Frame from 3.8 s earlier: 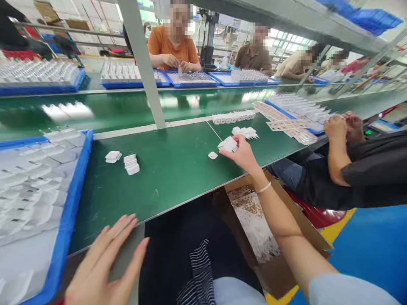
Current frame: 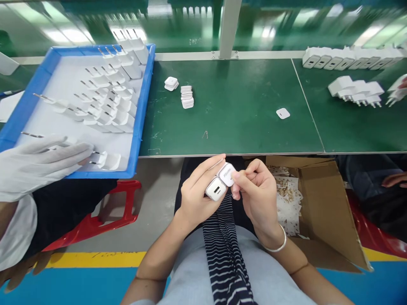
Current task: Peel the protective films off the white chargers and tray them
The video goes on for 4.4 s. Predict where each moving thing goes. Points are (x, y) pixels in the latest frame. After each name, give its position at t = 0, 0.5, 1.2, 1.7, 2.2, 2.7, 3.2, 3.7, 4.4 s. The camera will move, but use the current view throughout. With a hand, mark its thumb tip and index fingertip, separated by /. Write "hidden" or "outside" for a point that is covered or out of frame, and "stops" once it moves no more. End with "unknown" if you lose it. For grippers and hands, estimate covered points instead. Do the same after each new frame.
pair of white chargers: (222, 182) (217, 179) (220, 179) (217, 180) (223, 193) (217, 170) (221, 170) (223, 171) (220, 169)
white faceplate with logo: (228, 175) (225, 174) (227, 173) (225, 175) (232, 191) (224, 161) (226, 162) stops
white faceplate with logo: hidden hidden hidden hidden hidden (225, 176) (217, 178) (220, 180) (212, 175)
left hand: (226, 180)/(229, 164) (231, 184)/(229, 164) (228, 181)/(229, 163) (228, 183)/(227, 166) (228, 197)/(238, 186) (225, 170)/(223, 153) (226, 170)/(227, 153) (227, 171)/(231, 155) (233, 173)/(231, 153)
right hand: (233, 172)/(248, 178) (232, 179)/(242, 174) (225, 177)/(235, 171) (230, 170)/(234, 170) (224, 172)/(226, 179) (231, 174)/(236, 182) (223, 178)/(227, 186) (224, 177)/(230, 187) (223, 185)/(232, 197)

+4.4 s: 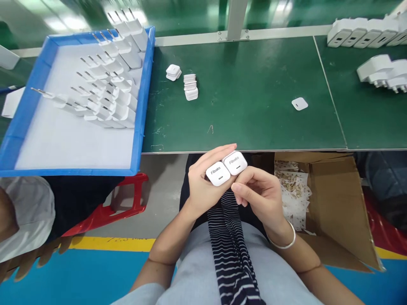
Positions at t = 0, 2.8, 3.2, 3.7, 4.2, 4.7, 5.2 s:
pair of white chargers: (227, 169) (97, 160) stops
pair of white chargers: (376, 69) (389, 60) (286, 150) (172, 175) (161, 186) (166, 185) (187, 162)
small stack of white faceplates: (190, 79) (190, 79) (190, 79) (190, 79) (190, 79) (187, 71) (216, 68)
left hand: (241, 172)/(239, 151) (217, 179)/(218, 141) (287, 163)/(279, 129) (198, 173)/(185, 152) (186, 182)/(175, 162) (190, 181)/(179, 162) (206, 160)/(200, 141)
right hand: (230, 186)/(240, 198) (323, 90)/(378, 62) (248, 166)/(296, 150) (217, 85)/(193, 80) (197, 81)/(181, 85) (194, 83)/(185, 75) (222, 69)/(213, 67)

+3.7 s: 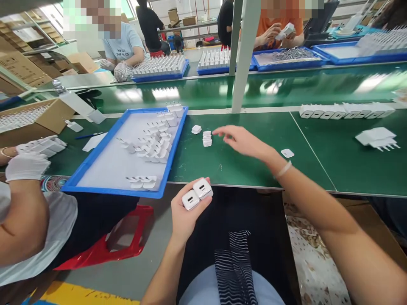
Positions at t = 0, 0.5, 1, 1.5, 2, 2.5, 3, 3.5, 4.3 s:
pair of white chargers: (196, 194) (183, 203) (187, 203) (206, 187) (230, 176) (232, 179) (228, 178) (231, 184) (216, 175)
small stack of white faceplates: (207, 134) (207, 134) (209, 130) (227, 133) (230, 150) (229, 158) (228, 158) (234, 166) (226, 162)
left hand: (212, 198)/(204, 181) (202, 205)/(195, 189) (205, 205)/(199, 189) (218, 190)/(215, 174) (241, 181)/(242, 167) (235, 178)/(239, 168) (232, 179)/(238, 171) (237, 187)/(242, 178) (216, 191)/(230, 176)
right hand: (228, 139)/(213, 136) (215, 134)/(203, 136) (213, 136)/(207, 131) (231, 132)/(225, 130) (232, 154)/(225, 152) (232, 163)/(224, 159) (228, 163)/(224, 159) (237, 169)/(227, 159) (244, 154)/(245, 157)

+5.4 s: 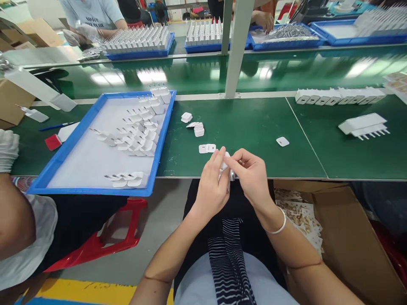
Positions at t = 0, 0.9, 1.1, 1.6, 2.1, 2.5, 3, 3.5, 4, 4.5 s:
pair of white chargers: (230, 175) (222, 190) (222, 186) (229, 188) (229, 194) (218, 185) (219, 185) (222, 189) (226, 191) (227, 191)
small stack of white faceplates: (225, 160) (226, 171) (223, 169) (228, 171) (232, 184) (219, 168) (220, 169) (221, 170) (224, 173) (225, 173)
white faceplate with logo: hidden hidden hidden hidden hidden (240, 169) (235, 171) (242, 185) (236, 187) (236, 188)
left hand: (226, 177)/(234, 162) (235, 207)/(236, 184) (235, 202)/(233, 181) (236, 190)/(240, 174) (228, 194)/(241, 182) (234, 200)/(232, 178) (234, 201)/(232, 180) (235, 196)/(235, 177) (235, 197)/(237, 179) (237, 197)/(240, 180)
right hand: (225, 159)/(231, 168) (231, 168)/(219, 169) (231, 170)/(227, 170) (238, 169)/(238, 170) (239, 179)/(239, 176) (243, 167)/(241, 165) (236, 177)/(237, 169) (245, 181)/(251, 191) (237, 185)/(244, 191) (236, 187)/(247, 192)

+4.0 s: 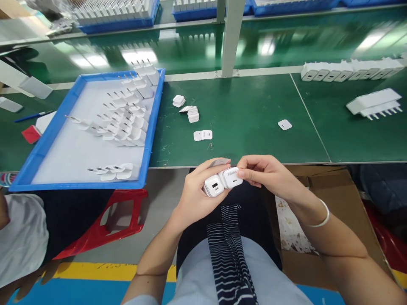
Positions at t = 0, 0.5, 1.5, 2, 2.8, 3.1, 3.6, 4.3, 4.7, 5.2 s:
white faceplate with logo: (233, 177) (233, 178) (232, 181) (231, 182) (227, 174) (227, 170) (232, 167) (232, 167) (233, 170) (232, 171)
white faceplate with logo: hidden hidden hidden hidden (244, 165) (240, 165) (225, 182) stops
left hand: (232, 187)/(234, 169) (234, 187)/(237, 169) (234, 189)/(238, 172) (233, 195)/(234, 176) (230, 184)/(230, 165) (227, 177)/(228, 160) (230, 178)/(232, 161) (232, 177)/(234, 162) (230, 177)/(235, 164) (230, 179)/(235, 165)
right hand: (233, 175)/(241, 180) (233, 177)/(244, 182) (233, 170)/(233, 167) (231, 160)/(224, 162) (246, 164)/(242, 158) (245, 167)/(246, 167) (230, 183)/(231, 183) (226, 182)/(232, 178) (225, 183)/(248, 172) (221, 182)/(245, 173)

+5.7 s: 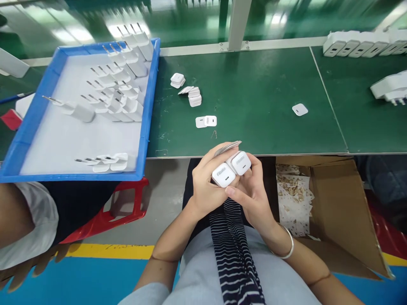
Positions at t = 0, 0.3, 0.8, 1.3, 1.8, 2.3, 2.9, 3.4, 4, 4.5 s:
pair of white chargers: (231, 169) (234, 171) (237, 174) (238, 174) (240, 173) (243, 174) (242, 174) (244, 175) (244, 174) (241, 173)
small stack of white faceplates: (228, 148) (232, 150) (236, 157) (239, 158) (241, 156) (245, 157) (244, 153) (249, 153) (250, 151) (245, 147)
white faceplate with logo: (240, 163) (243, 164) (247, 167) (248, 168) (250, 167) (252, 168) (252, 167) (256, 169) (253, 166) (251, 166)
white faceplate with logo: (223, 175) (226, 178) (228, 181) (230, 183) (233, 179) (236, 181) (232, 180) (234, 182) (237, 181) (232, 179)
left hand: (240, 170)/(242, 152) (241, 170)/(243, 154) (240, 172)/(248, 158) (242, 173)/(251, 162) (243, 174)/(253, 158) (249, 176)/(256, 161) (254, 178)/(259, 160) (258, 183)/(263, 162) (251, 176)/(266, 157) (256, 177)/(262, 157)
right hand: (225, 188)/(240, 158) (224, 187)/(235, 156) (231, 175)/(234, 159) (229, 172)/(229, 161) (232, 176)/(235, 160) (227, 178)/(236, 162) (227, 184)/(238, 159) (230, 195)/(241, 161) (231, 176)/(239, 159) (234, 178)/(239, 153)

